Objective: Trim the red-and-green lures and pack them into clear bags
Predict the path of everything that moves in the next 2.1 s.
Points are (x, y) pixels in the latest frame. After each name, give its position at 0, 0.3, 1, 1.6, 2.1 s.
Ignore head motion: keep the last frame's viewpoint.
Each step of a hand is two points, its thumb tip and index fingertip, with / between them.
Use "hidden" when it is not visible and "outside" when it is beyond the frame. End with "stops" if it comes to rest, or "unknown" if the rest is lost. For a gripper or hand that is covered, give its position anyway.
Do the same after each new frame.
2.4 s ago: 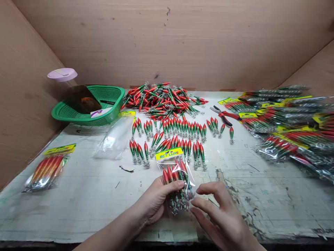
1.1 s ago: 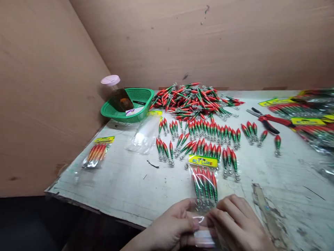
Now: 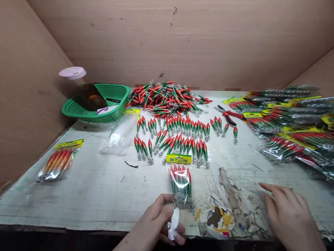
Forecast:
white adhesive backing strip: (174, 224) hidden hidden hidden (233, 250)
left hand: (173, 204)/(176, 203) (164, 216)/(170, 195) (183, 205)/(192, 181) (163, 207)/(177, 184) (165, 220)/(176, 218)
right hand: (258, 195)/(254, 188) (202, 227)/(195, 220) (194, 205)/(193, 208) unknown

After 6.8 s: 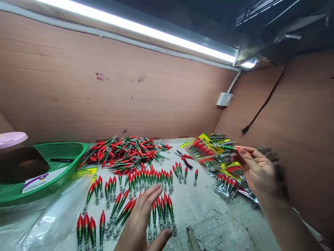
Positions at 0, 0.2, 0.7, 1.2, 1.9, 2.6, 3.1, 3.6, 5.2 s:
clear bag of five red-and-green lures: (201, 150) (206, 188) (205, 193) (208, 186) (221, 186) stops
clear bag with yellow header: (63, 209) (63, 209) (63, 209) (63, 209) (63, 209) (63, 209) (63, 209) (63, 214) (124, 196)
red-and-green lure: (230, 148) (226, 163) (214, 173) (223, 168) (247, 172) (183, 201) (188, 201) (192, 202) (139, 240)
right hand: (239, 150)/(236, 149) (238, 164)/(230, 161) (224, 171)/(219, 174) (236, 167)/(232, 172) (253, 167)/(248, 170) (187, 209)/(185, 219) (186, 195)/(190, 198) (190, 191)/(189, 195) outside/(134, 241)

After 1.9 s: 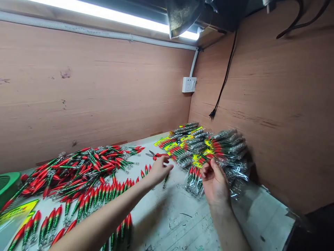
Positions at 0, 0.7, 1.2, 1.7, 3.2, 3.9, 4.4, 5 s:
clear bag with yellow header: (13, 223) (13, 223) (13, 223) outside (52, 239) outside outside outside
red-and-green lure: (208, 166) (133, 224) (136, 225) (147, 220) outside outside outside outside
left hand: (173, 166)/(172, 162) outside/(1, 247) outside outside outside outside outside outside
right hand: (212, 160)/(210, 163) (135, 235)/(134, 249) (130, 219)/(142, 217) (142, 208)/(148, 209) outside outside outside outside

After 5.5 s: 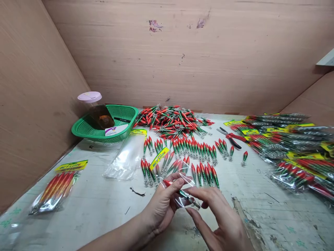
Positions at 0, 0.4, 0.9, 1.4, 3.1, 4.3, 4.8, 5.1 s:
clear bag with yellow header: (171, 176) (170, 170) (178, 175) (179, 175) (179, 178) (177, 175) (176, 176) (172, 179)
red-and-green lure: (179, 191) (183, 185) (182, 178) (178, 180) (173, 178) (173, 177) (172, 176) (165, 178)
red-and-green lure: hidden hidden hidden hidden hidden (185, 175) (178, 174) (171, 176)
left hand: (184, 179)/(183, 177) (176, 172)/(189, 172) (179, 172)/(188, 165) (179, 174)/(191, 176) (180, 176)/(192, 176) (184, 178)/(197, 181) (182, 179)/(192, 171) (173, 168)/(185, 165)
right hand: (194, 208)/(189, 194) (201, 207)/(197, 202) (202, 205)/(195, 196) (205, 209)/(197, 201) unknown

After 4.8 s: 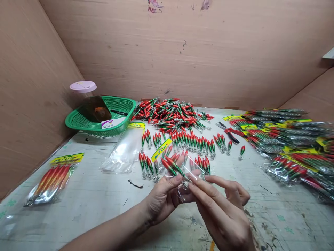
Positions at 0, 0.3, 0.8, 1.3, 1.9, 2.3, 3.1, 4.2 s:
clear bag with yellow header: (174, 169) (169, 172) (178, 171) (180, 175) (178, 173) (172, 170) (173, 172) (175, 172)
red-and-green lure: (170, 169) (163, 171) (173, 175) (176, 178) (172, 177) (164, 169) (165, 171) (167, 172)
red-and-green lure: (176, 167) (168, 169) (179, 175) (182, 177) (177, 176) (168, 167) (169, 169) (171, 170)
red-and-green lure: hidden hidden hidden hidden hidden (208, 167) (214, 169) (191, 195)
left hand: (180, 172)/(190, 164) (171, 161)/(183, 159) (182, 172)/(191, 168) (182, 174)/(196, 174) (181, 174)/(193, 173) (172, 163)/(182, 160) (173, 164)/(182, 160) (176, 165)/(183, 161)
right hand: (199, 197)/(189, 186) (220, 192)/(215, 185) (203, 207)/(201, 204) (198, 203)/(191, 208) (182, 196)/(182, 206) (218, 182)/(218, 181) (219, 184)/(216, 181) (203, 221)/(191, 208)

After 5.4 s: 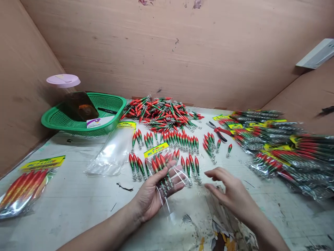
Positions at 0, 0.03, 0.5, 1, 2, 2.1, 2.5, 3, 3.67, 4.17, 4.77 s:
red-and-green lure: (162, 172) (162, 171) (162, 171) (164, 172) (164, 174) (164, 174) (161, 175) (162, 177) (164, 177) stops
red-and-green lure: (166, 169) (167, 169) (167, 170) (168, 170) (168, 171) (168, 172) (165, 171) (167, 174) (168, 176) stops
red-and-green lure: (197, 167) (197, 167) (204, 167) (196, 169) (175, 173) (175, 173) (172, 171) (172, 172) stops
red-and-green lure: (193, 166) (193, 166) (193, 166) (193, 166) (193, 166) (193, 166) (193, 166) (193, 166) (203, 170) (191, 199) (182, 183)
left hand: (169, 169)/(173, 161) (169, 169)/(173, 162) (170, 169)/(174, 163) (171, 170)/(176, 165) (172, 172)/(177, 166) (172, 171)/(177, 167) (172, 172)/(175, 171) (174, 174)/(178, 167) (171, 170)/(176, 165) (172, 172)/(178, 167) (173, 172)/(181, 171)

